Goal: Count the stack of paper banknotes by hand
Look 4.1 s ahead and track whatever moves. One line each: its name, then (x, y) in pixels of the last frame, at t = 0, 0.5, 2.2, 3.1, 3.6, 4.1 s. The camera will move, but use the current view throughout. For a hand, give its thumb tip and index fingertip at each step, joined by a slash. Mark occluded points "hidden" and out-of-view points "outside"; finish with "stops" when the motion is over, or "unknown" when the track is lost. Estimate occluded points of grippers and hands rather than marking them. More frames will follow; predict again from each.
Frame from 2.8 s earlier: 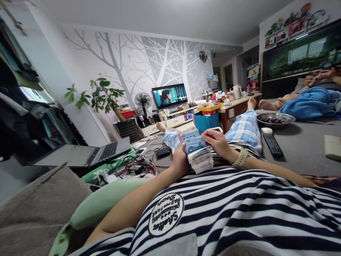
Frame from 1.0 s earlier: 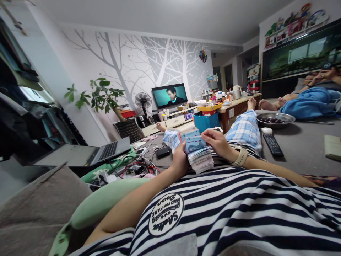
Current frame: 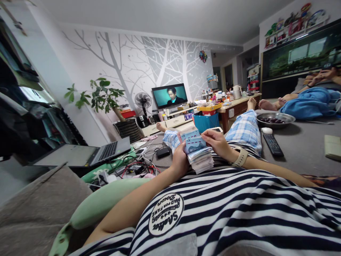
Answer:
stack of paper banknotes: (196, 149) (196, 150) (192, 145) (193, 140) (195, 147) (196, 148)
right hand: (201, 135)/(202, 140) (200, 137)/(204, 143) (198, 133)/(200, 139) (198, 127)/(199, 134) (199, 135)/(201, 141) (202, 135)/(203, 141)

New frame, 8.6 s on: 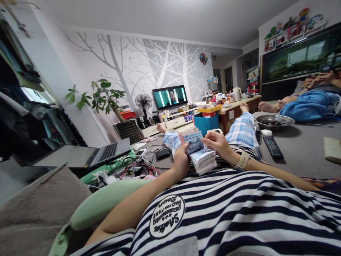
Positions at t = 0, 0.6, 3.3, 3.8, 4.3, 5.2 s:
stack of paper banknotes: (198, 151) (198, 151) (190, 151) (190, 150) (193, 147) (200, 150)
left hand: (190, 142)/(192, 139) (190, 142)/(193, 140) (181, 142)/(183, 141) (181, 143)/(183, 142) (186, 141)/(188, 140) (195, 143)/(195, 139)

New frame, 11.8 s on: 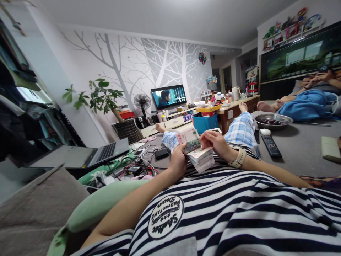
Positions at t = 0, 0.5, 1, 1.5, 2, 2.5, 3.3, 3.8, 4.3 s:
right hand: (203, 133)/(202, 141) (198, 138)/(205, 141) (200, 138)/(203, 139) (201, 136)/(203, 139) (201, 135)/(203, 139) (201, 134)/(203, 142) (199, 137)/(205, 141) (199, 139)/(203, 138) (200, 137)/(204, 140)

